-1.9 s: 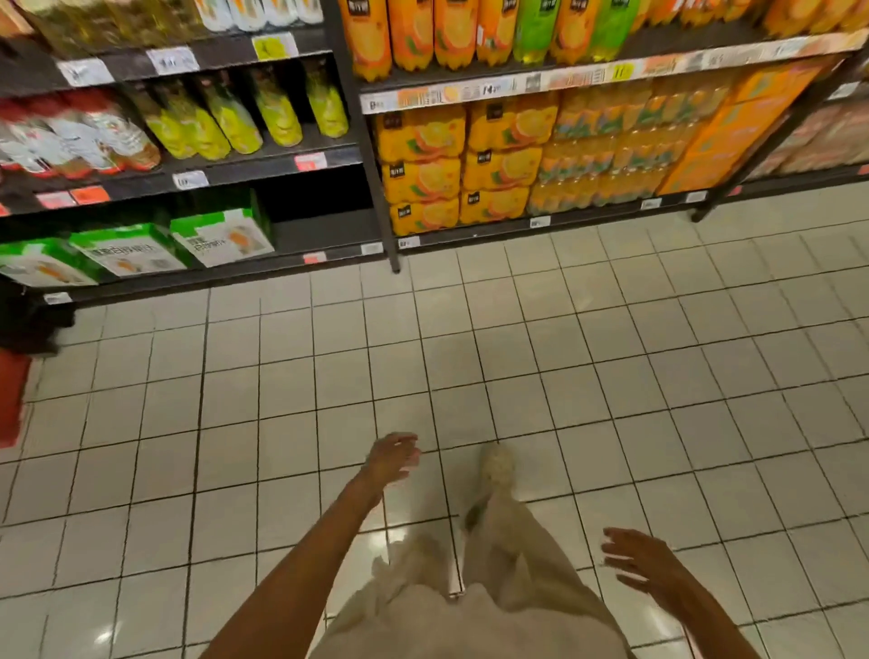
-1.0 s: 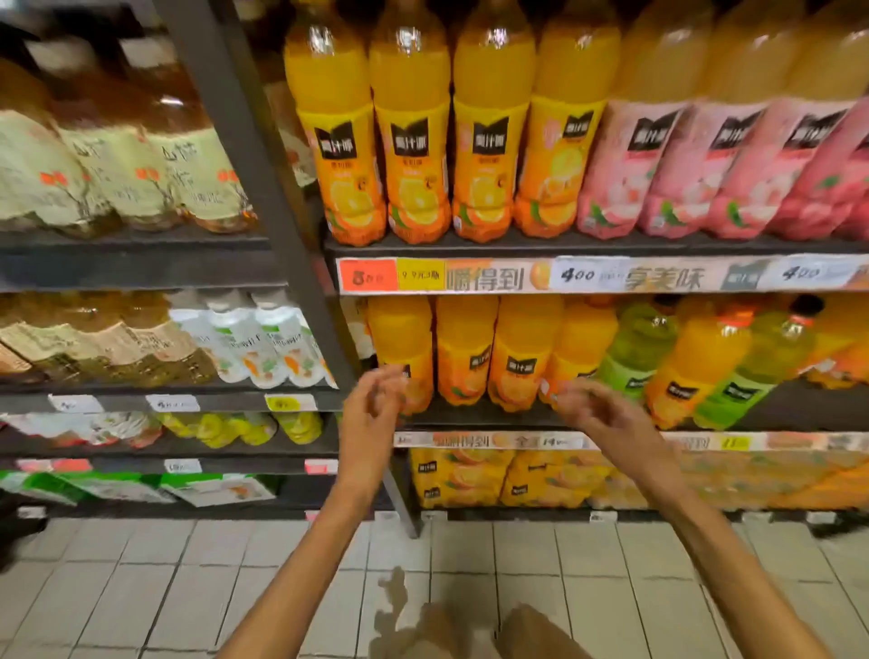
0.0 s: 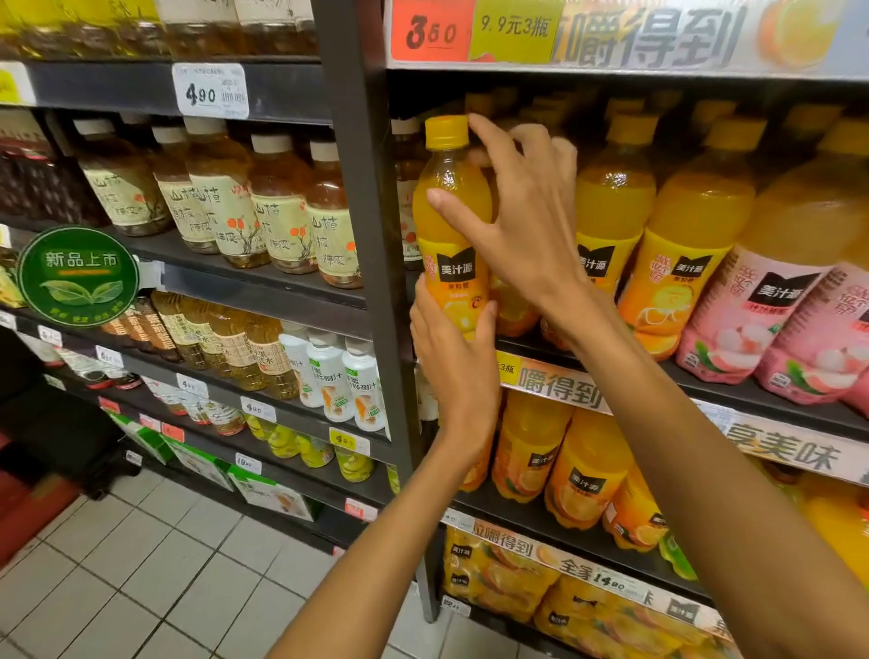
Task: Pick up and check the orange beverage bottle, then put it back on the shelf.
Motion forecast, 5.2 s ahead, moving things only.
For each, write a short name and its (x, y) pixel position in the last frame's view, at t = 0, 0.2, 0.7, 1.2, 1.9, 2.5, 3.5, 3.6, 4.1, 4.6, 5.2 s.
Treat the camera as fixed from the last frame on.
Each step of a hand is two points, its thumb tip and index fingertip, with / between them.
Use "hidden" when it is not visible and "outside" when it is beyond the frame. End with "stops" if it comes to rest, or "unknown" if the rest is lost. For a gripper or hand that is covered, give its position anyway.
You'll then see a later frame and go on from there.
orange juice bottle with yellow cap: (455, 238) (455, 263) (492, 334) (486, 359) (487, 340) (486, 352) (461, 349) (459, 346) (486, 334) (499, 346) (497, 356)
left hand: (491, 298)/(429, 269) (505, 333)/(438, 290) (494, 388)/(501, 358) (441, 387)/(503, 389) (429, 365)/(505, 373) (448, 364)/(523, 386) (465, 430)/(471, 387) (475, 435)/(472, 383) (509, 433)/(478, 353) (515, 441)/(510, 366) (463, 390)/(520, 383)
right hand: (434, 184)/(478, 118) (435, 207)/(461, 155) (476, 232)/(461, 240) (479, 231)/(457, 246) (475, 196)/(453, 224) (470, 190)/(447, 231) (441, 218)/(431, 233) (448, 212)/(435, 227) (466, 294)/(448, 256) (498, 299)/(470, 270) (524, 209)/(478, 227)

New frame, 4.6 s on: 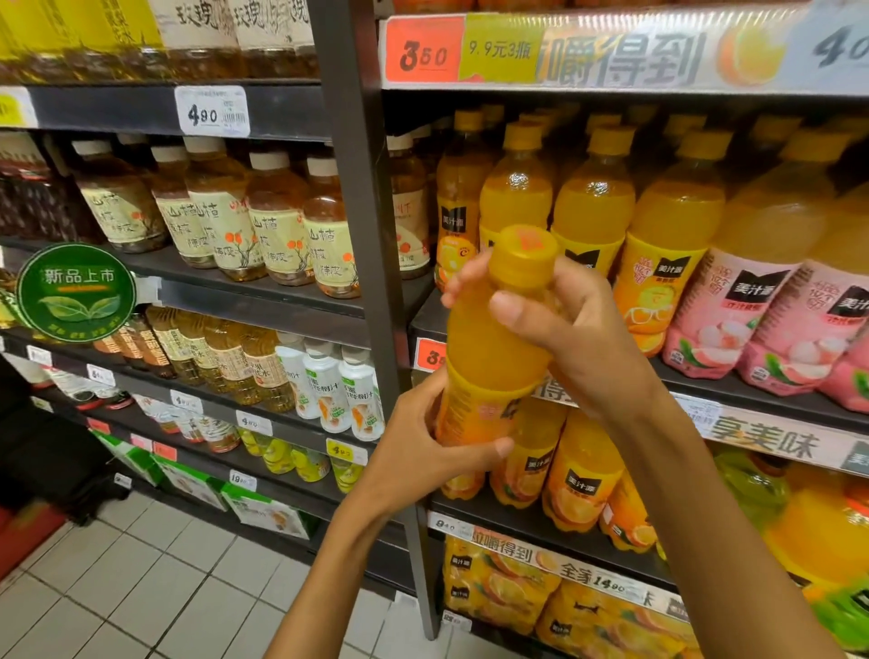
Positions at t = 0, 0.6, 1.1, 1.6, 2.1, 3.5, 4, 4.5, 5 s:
orange juice bottle with yellow cap: (494, 347) (493, 359) (497, 350) (498, 353) (490, 356) (443, 246) (447, 235) (444, 233) (444, 228)
left hand: (512, 436)/(505, 364) (463, 385)/(515, 381) (467, 368)/(510, 372) (461, 380)/(512, 381) (450, 376)/(516, 383) (465, 328)/(412, 285) (475, 313)/(409, 273) (473, 326)/(413, 288) (450, 322)/(417, 281)
right hand: (493, 297)/(466, 271) (514, 216)/(471, 234) (514, 223)/(485, 237) (503, 228)/(473, 243) (502, 196)/(451, 235) (408, 191)/(430, 151) (434, 175)/(457, 142) (429, 205)/(456, 139) (441, 210)/(456, 141)

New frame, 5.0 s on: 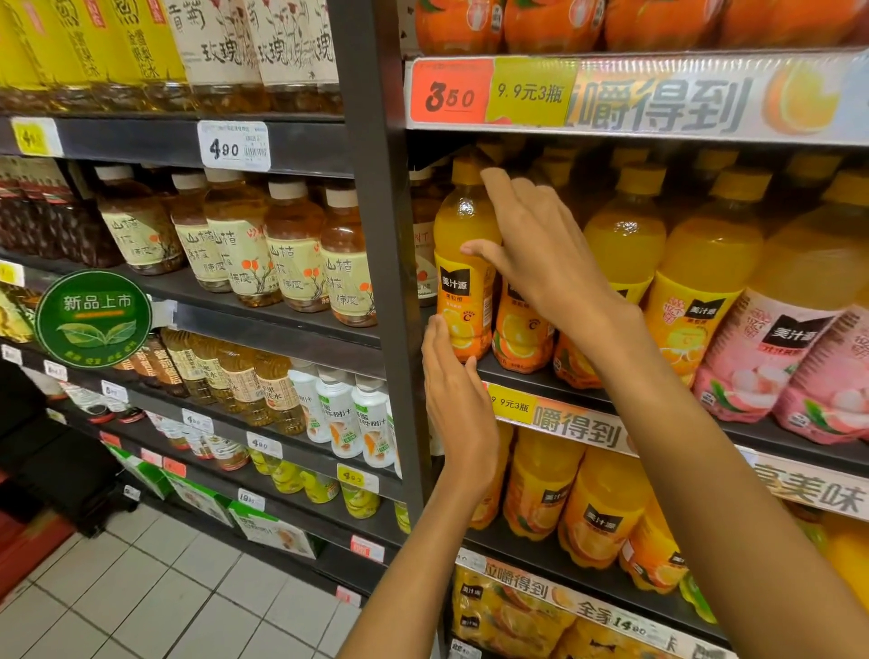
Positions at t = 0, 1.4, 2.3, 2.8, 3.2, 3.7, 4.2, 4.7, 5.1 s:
orange juice bottle with yellow cap: (523, 292) (530, 265) (566, 361) (588, 421) (586, 432) (572, 455) (575, 457) (580, 452) (600, 460)
left hand: (468, 355)/(435, 313) (541, 346)/(501, 299) (579, 455)/(557, 405) (555, 475)/(586, 450) (523, 465)/(570, 453) (524, 475)/(607, 518) (557, 499)/(612, 495) (591, 537)/(607, 489) (578, 521)/(598, 479)
right hand: (463, 245)/(479, 176) (520, 193)/(554, 189) (596, 224)/(565, 237) (606, 274)/(567, 294) (634, 253)/(583, 296) (610, 271)/(571, 314) (600, 278)/(542, 305) (574, 274)/(541, 309) (586, 282)/(564, 318)

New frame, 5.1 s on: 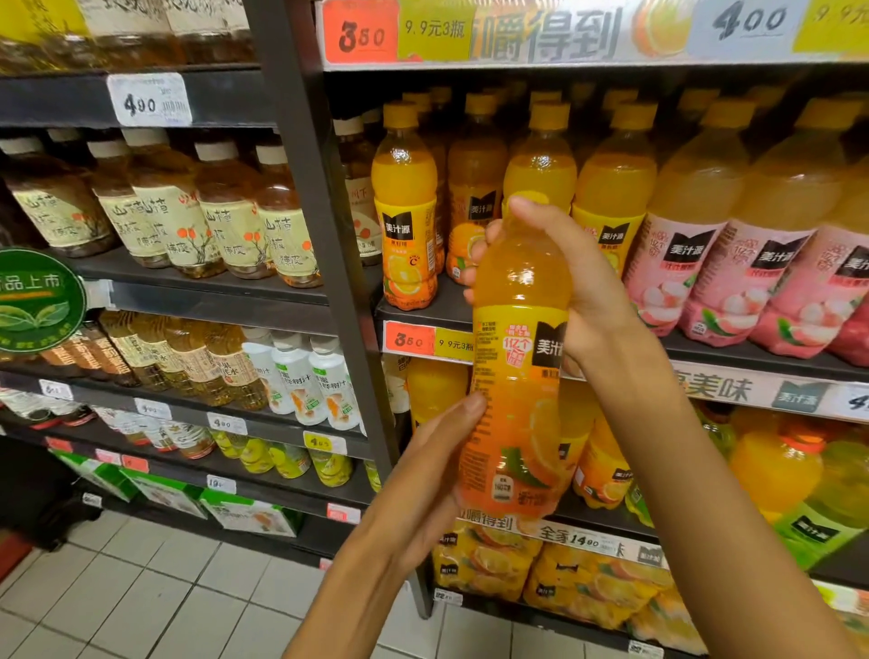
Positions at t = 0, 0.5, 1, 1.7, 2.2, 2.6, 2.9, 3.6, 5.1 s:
orange juice bottle with yellow cap: (520, 359) (499, 371) (483, 393) (494, 332) (503, 348) (512, 356) (503, 340) (500, 336) (529, 337)
left hand: (499, 404)/(526, 384) (465, 375)/(545, 393) (472, 396)/(536, 385) (512, 426)/(500, 376) (514, 431)/(499, 354) (527, 447)/(534, 397) (486, 386)/(510, 368) (463, 373)/(512, 375) (511, 406)/(517, 357)
right hand: (501, 207)/(483, 240) (479, 218)/(462, 247) (451, 299)/(433, 327) (513, 205)/(462, 232) (528, 259)/(462, 245) (494, 211)/(459, 225) (516, 203)/(477, 211) (516, 195)/(469, 215) (535, 255)/(487, 260)

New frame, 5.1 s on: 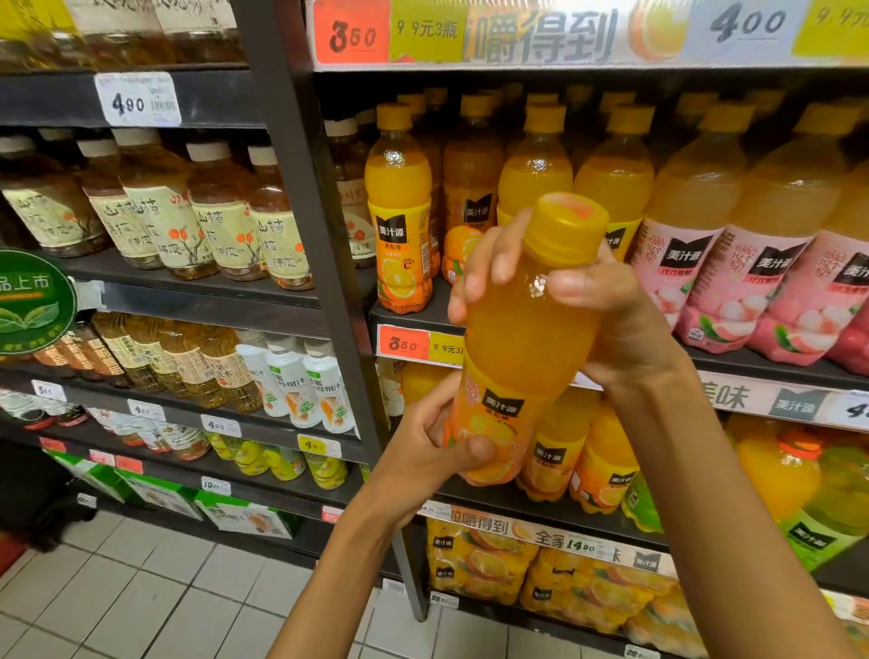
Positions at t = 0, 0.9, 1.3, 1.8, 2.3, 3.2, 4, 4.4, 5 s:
orange juice bottle with yellow cap: (520, 347) (501, 369) (491, 373) (493, 332) (490, 331) (482, 330) (464, 213) (455, 231) (459, 216)
left hand: (502, 416)/(510, 365) (498, 385)/(536, 378) (497, 405)/(532, 371) (523, 426)/(501, 378) (505, 405)/(466, 332) (482, 398)/(492, 370) (484, 330)/(439, 277) (480, 325)/(432, 292) (484, 313)/(426, 287)
right hand: (524, 265)/(477, 268) (465, 250)/(446, 264) (457, 272)/(443, 297) (483, 240)/(464, 207) (476, 330)/(468, 263) (501, 210)/(460, 212) (444, 125)/(448, 121) (437, 140)/(455, 139) (434, 154)/(480, 123)

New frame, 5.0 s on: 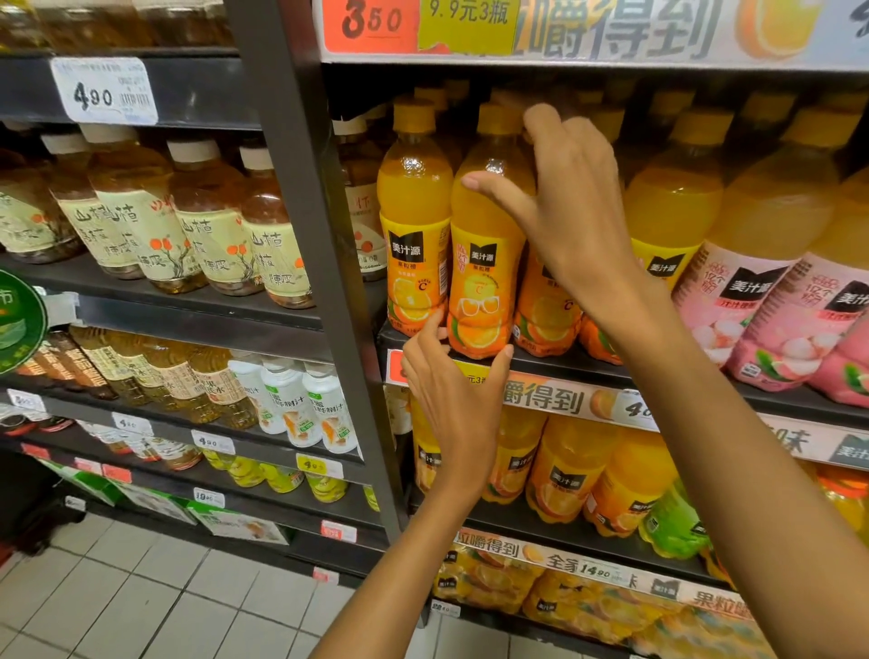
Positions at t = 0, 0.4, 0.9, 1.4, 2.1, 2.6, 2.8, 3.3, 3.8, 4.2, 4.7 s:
orange juice bottle with yellow cap: (551, 272) (551, 272) (551, 272) (621, 253) (767, 367) (822, 448) (827, 475) outside outside outside outside
left hand: (510, 342)/(444, 310) (504, 332)/(449, 317) (543, 334)/(494, 289) (580, 328)/(518, 283) (644, 414)/(619, 367) (617, 415)/(647, 400) (626, 425)/(674, 427) (654, 426)/(680, 412) (658, 420)/(717, 432) (655, 407)/(687, 422) (673, 439)/(769, 485)
right hand: (465, 165)/(518, 127) (474, 199)/(515, 126) (621, 123)/(650, 114) (580, 163)/(617, 129) (690, 146)/(626, 186) (660, 210)/(622, 246) (682, 213)/(614, 239) (717, 212)/(632, 252) (719, 200)/(650, 241) (703, 214)/(661, 250) (674, 240)/(641, 278)

